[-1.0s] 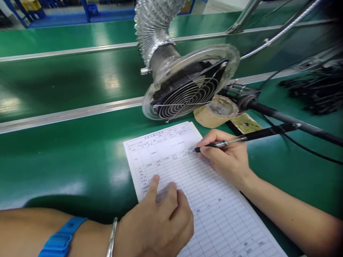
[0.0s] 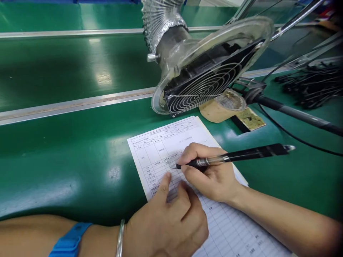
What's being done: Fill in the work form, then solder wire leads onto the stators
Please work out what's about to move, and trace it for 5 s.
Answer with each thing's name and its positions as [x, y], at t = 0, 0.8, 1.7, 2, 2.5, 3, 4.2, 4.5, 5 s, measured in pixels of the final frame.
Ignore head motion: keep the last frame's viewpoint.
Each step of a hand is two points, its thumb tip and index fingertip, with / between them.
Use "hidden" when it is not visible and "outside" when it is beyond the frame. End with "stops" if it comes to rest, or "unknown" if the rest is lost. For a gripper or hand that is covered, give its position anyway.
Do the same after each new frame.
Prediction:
black ballpoint pen: [232, 157] [235, 157] [250, 148] [254, 144] [259, 146] [255, 152] stops
left hand: [195, 229]/[199, 209] [195, 228]/[199, 207] [195, 229]/[199, 208] [196, 231]/[199, 209] [226, 220]/[222, 198] [219, 209]/[217, 196] [221, 211]/[220, 193] [220, 211]/[221, 193] [221, 209]/[220, 193]
right hand: [187, 166]/[184, 169] [188, 165]/[186, 170] [197, 160]/[200, 163] [203, 154]/[204, 156] [206, 155]/[202, 157] [205, 157]/[204, 160] stops

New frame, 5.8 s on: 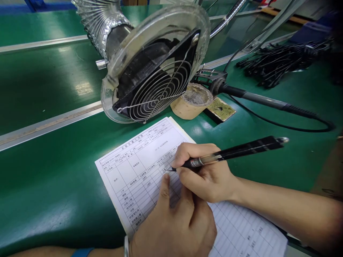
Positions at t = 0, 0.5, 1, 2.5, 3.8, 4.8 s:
black ballpoint pen: [227, 154] [228, 151] [229, 151] [231, 152] [234, 137] [240, 141]
left hand: [206, 225]/[205, 202] [206, 227]/[205, 202] [207, 227]/[205, 202] [206, 226]/[205, 201] [209, 232]/[204, 202] [208, 235]/[205, 202]
right hand: [183, 167]/[182, 171] [182, 164]/[181, 169] [183, 165]/[182, 170] [184, 165]/[184, 171] [190, 153]/[189, 154] [193, 158]/[194, 161]

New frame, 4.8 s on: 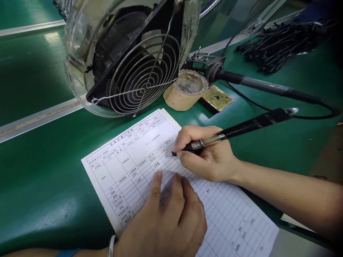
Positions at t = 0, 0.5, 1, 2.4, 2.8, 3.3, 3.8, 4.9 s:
black ballpoint pen: [232, 133] [237, 131] [238, 127] [197, 172] [200, 169] [203, 166] [225, 136] [228, 160]
left hand: [198, 229]/[197, 196] [198, 227]/[197, 195] [198, 227]/[197, 196] [184, 255]/[185, 220] [184, 253]/[186, 219] [182, 251]/[186, 220] [180, 251]/[184, 218] [197, 221]/[191, 204]
right hand: [183, 152]/[184, 155] [184, 150]/[186, 154] [185, 148]/[188, 153] [153, 186]/[150, 193] [155, 185]/[151, 193] [157, 183]/[154, 193] [168, 161]/[170, 168] [172, 168]/[171, 173]

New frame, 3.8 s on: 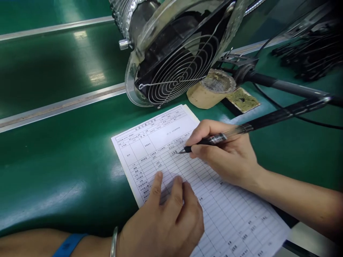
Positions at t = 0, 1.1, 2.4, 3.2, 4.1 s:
black ballpoint pen: [252, 126] [251, 147] [246, 146] [247, 147] [251, 143]
left hand: [190, 223]/[195, 200] [209, 202]/[203, 190] [207, 202]/[203, 189] [207, 203]/[202, 189] [206, 208]/[207, 191]
right hand: [189, 147]/[192, 152] [192, 153]/[192, 156] [191, 155]/[190, 157] [192, 155]/[191, 157] [195, 154]/[194, 156]

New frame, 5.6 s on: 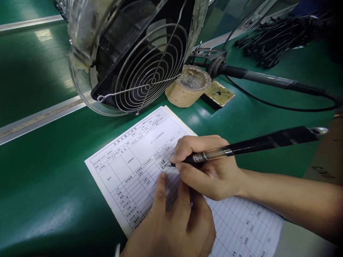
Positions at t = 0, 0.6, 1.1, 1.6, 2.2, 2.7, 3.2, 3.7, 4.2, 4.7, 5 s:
black ballpoint pen: [244, 147] [234, 123] [241, 132] [249, 132] [250, 132] [253, 126] [249, 128] [219, 178] [217, 176] [225, 181] [227, 178]
left hand: [204, 223]/[201, 200] [208, 229]/[201, 200] [209, 232]/[201, 201] [208, 230]/[201, 200] [205, 232]/[202, 201] [204, 235]/[201, 203] outside/[199, 225] outside/[201, 226] outside/[198, 225] outside/[200, 224] outside/[200, 226]
right hand: [183, 163]/[181, 168] [190, 146]/[190, 149] [191, 151]/[191, 155] [194, 152]/[195, 156] [195, 150]/[195, 154] [196, 147]/[197, 152] [191, 146]/[191, 150] [165, 191]/[166, 201] [165, 192]/[161, 198] [167, 195]/[169, 205] [169, 194]/[170, 205]

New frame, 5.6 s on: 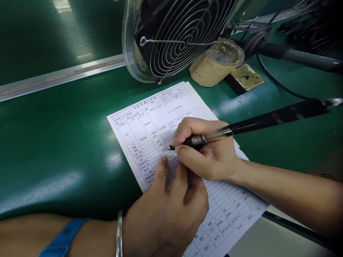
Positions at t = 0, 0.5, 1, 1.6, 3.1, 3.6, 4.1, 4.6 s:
black ballpoint pen: [252, 124] [274, 108] [262, 106] [263, 109] [257, 119] [258, 120] [259, 119] [266, 118]
left hand: [199, 211]/[200, 181] [198, 214]/[198, 184] [211, 234]/[211, 216] [215, 190]/[215, 178] [216, 188]/[214, 176] [213, 183]/[214, 176] stops
right hand: [183, 145]/[186, 151] [203, 132]/[209, 131] [193, 133]/[197, 133] [200, 130]/[197, 133] [199, 135]/[197, 138] [198, 135]/[197, 138] [199, 135]/[198, 138] [200, 135]/[202, 137]

